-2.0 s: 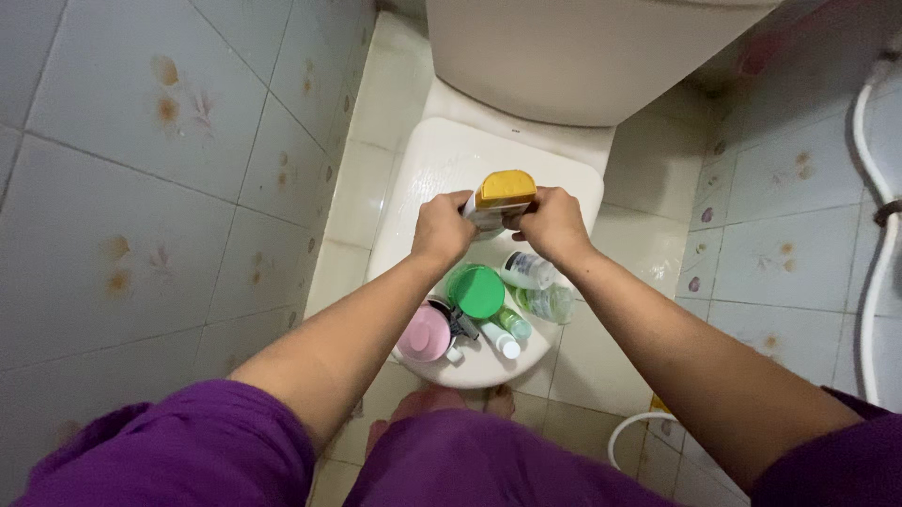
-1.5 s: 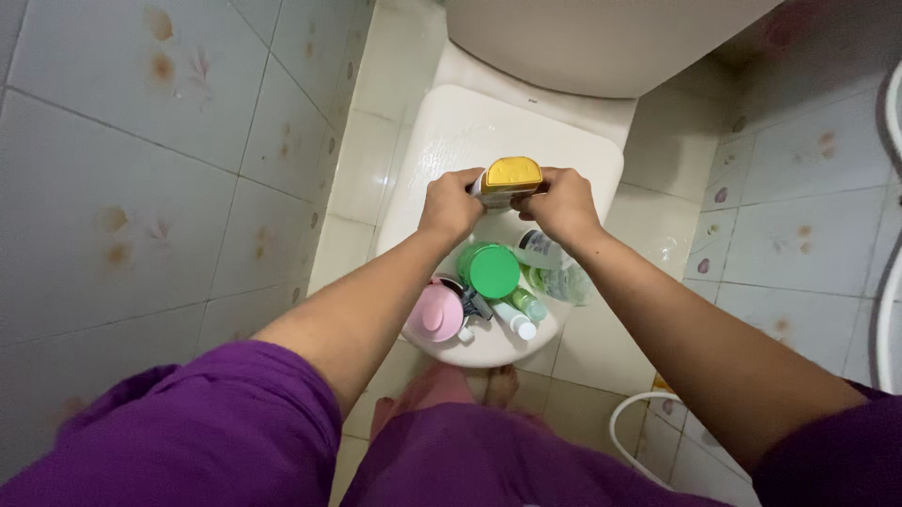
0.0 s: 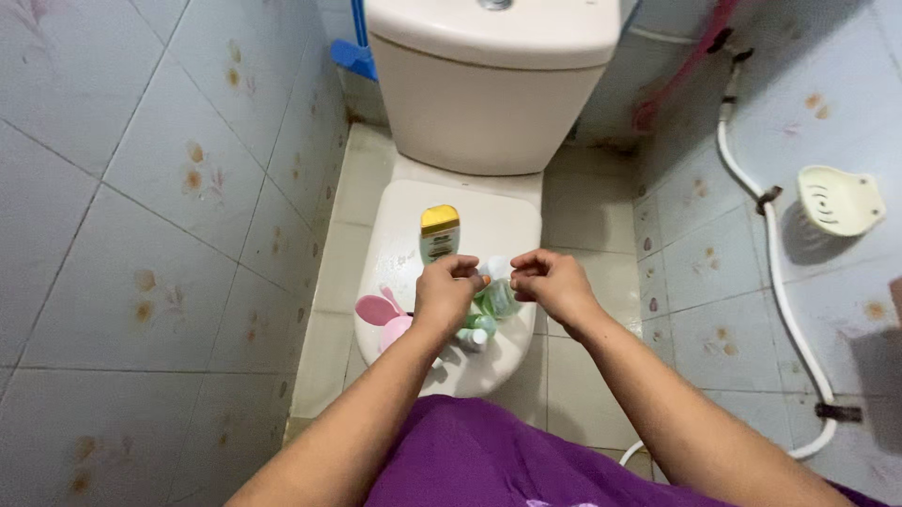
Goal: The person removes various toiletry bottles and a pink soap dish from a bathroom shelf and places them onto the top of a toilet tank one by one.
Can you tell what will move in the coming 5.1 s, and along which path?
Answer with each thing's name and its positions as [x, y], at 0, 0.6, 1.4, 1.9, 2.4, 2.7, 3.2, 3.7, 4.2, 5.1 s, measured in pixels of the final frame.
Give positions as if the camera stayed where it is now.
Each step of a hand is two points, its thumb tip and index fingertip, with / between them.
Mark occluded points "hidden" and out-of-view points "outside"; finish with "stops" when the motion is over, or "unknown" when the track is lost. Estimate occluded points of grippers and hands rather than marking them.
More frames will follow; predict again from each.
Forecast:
left hand: [483, 280]/[472, 264] [669, 367]/[655, 346] [822, 486]/[797, 446] outside outside outside outside outside unknown
right hand: [518, 280]/[514, 268] [699, 411]/[684, 391] outside/[796, 489] outside outside outside outside outside outside unknown

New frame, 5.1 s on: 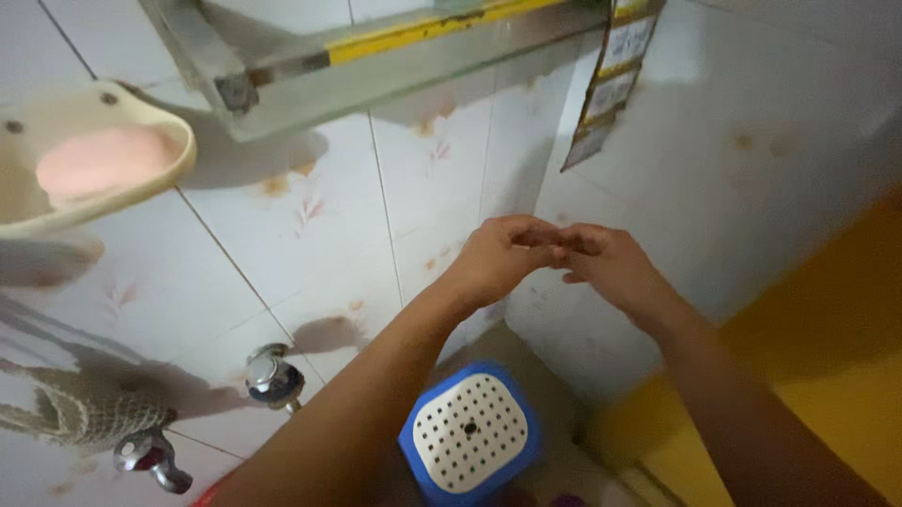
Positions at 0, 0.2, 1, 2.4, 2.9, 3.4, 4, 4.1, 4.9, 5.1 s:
bright pink soap case: hidden outside outside outside outside outside [62, 257] [10, 313] outside hidden
left hand: [557, 254]/[556, 241] [575, 158]/[579, 147] outside outside outside outside outside outside unknown
right hand: [556, 246]/[545, 243] [576, 164]/[568, 165] outside outside outside [414, 41]/outside [135, 424]/[90, 253] [89, 505]/[39, 315] outside unknown

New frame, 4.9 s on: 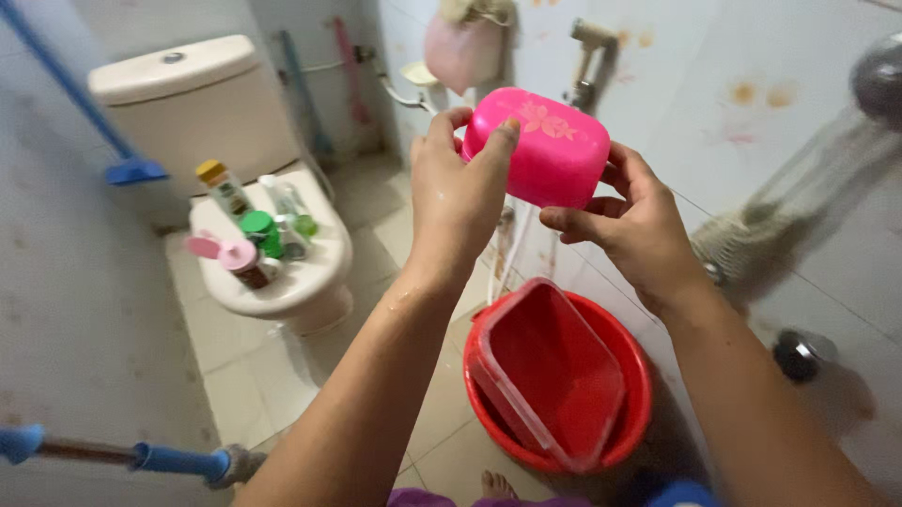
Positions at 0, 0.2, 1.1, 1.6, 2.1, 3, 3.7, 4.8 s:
bright pink soap case: [537, 148] [474, 142] [303, 150] [227, 158] [210, 171] [222, 141] [223, 138] [259, 185]
left hand: [510, 124]/[467, 113] [445, 125]/[407, 117] [274, 146]/[254, 147] [200, 156]/[191, 159] [184, 167]/[178, 174] [202, 140]/[212, 149] [208, 132]/[213, 142] [245, 184]/[246, 193]
right hand: [546, 215]/[579, 145] [493, 203]/[513, 136] [330, 192]/[338, 138] [248, 192]/[261, 147] [234, 198]/[239, 161] [241, 152]/[236, 128] [240, 144]/[239, 130] [270, 183]/[274, 177]

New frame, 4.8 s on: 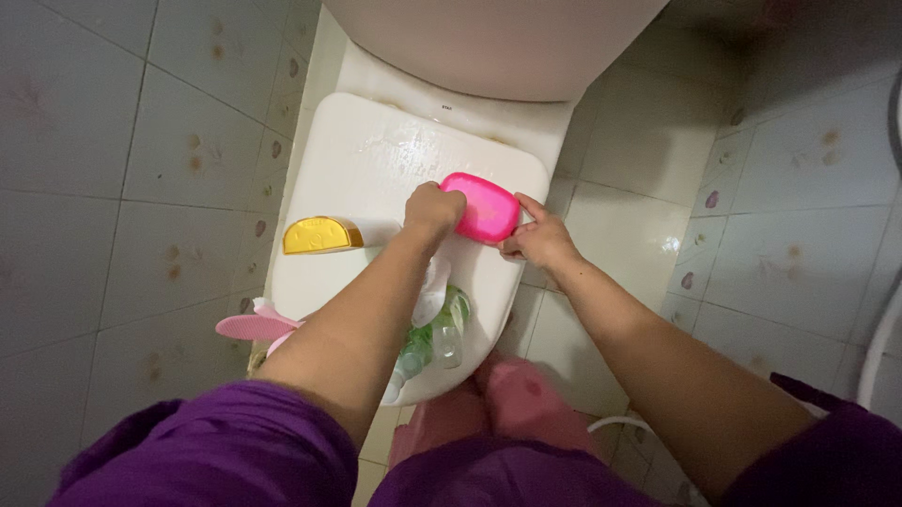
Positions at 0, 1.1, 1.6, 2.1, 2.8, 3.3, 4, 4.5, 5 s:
bright pink soap case: [479, 207] [456, 287] [519, 359] [519, 359] [519, 359] hidden hidden hidden hidden
left hand: [453, 200]/[442, 193] [534, 313]/[510, 253] outside/[615, 500] outside outside outside outside outside outside
right hand: [503, 248]/[523, 199] [565, 378]/[569, 327] outside outside outside outside outside outside outside

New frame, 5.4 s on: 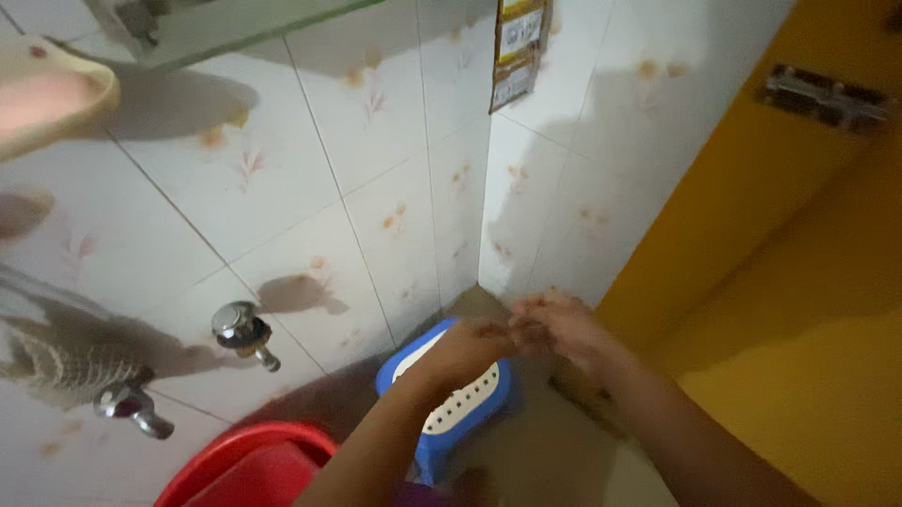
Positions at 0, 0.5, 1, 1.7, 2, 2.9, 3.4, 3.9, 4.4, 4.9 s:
left hand: [516, 345]/[509, 335] [493, 182]/[487, 179] outside outside outside outside outside outside outside outside
right hand: [525, 309]/[517, 311] [494, 136]/[487, 142] outside outside outside outside outside outside outside outside

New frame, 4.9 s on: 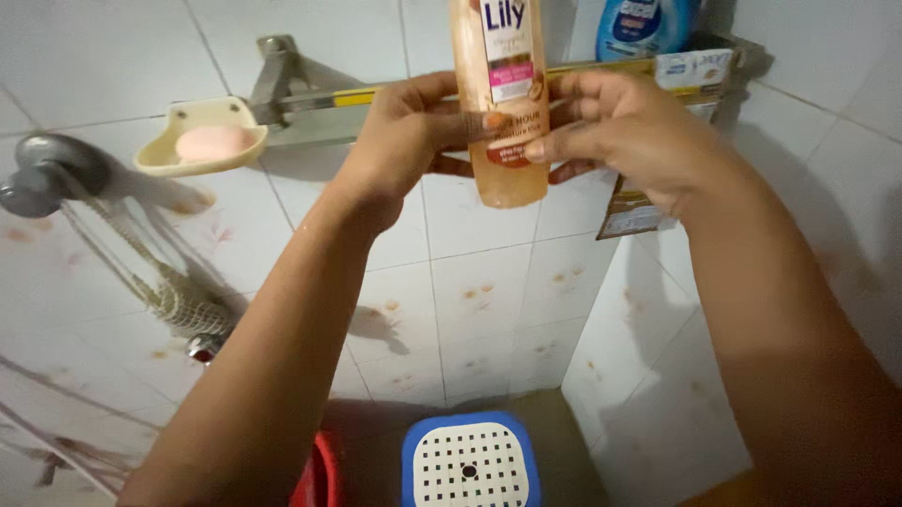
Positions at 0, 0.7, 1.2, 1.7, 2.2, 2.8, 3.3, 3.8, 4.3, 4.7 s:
orange Lily body wash bottle: [502, 77] [320, 226] [188, 308] [54, 396] [19, 423] outside outside outside hidden hidden
left hand: [491, 117]/[499, 90] [305, 278]/[321, 244] [165, 371]/[194, 327] [17, 477]/[65, 423] outside/[39, 445] outside outside outside unknown
right hand: [532, 150]/[526, 103] [355, 296]/[355, 258] [222, 384]/[233, 340] [119, 467]/[140, 420] [93, 470]/[91, 436] outside/[65, 474] outside outside unknown

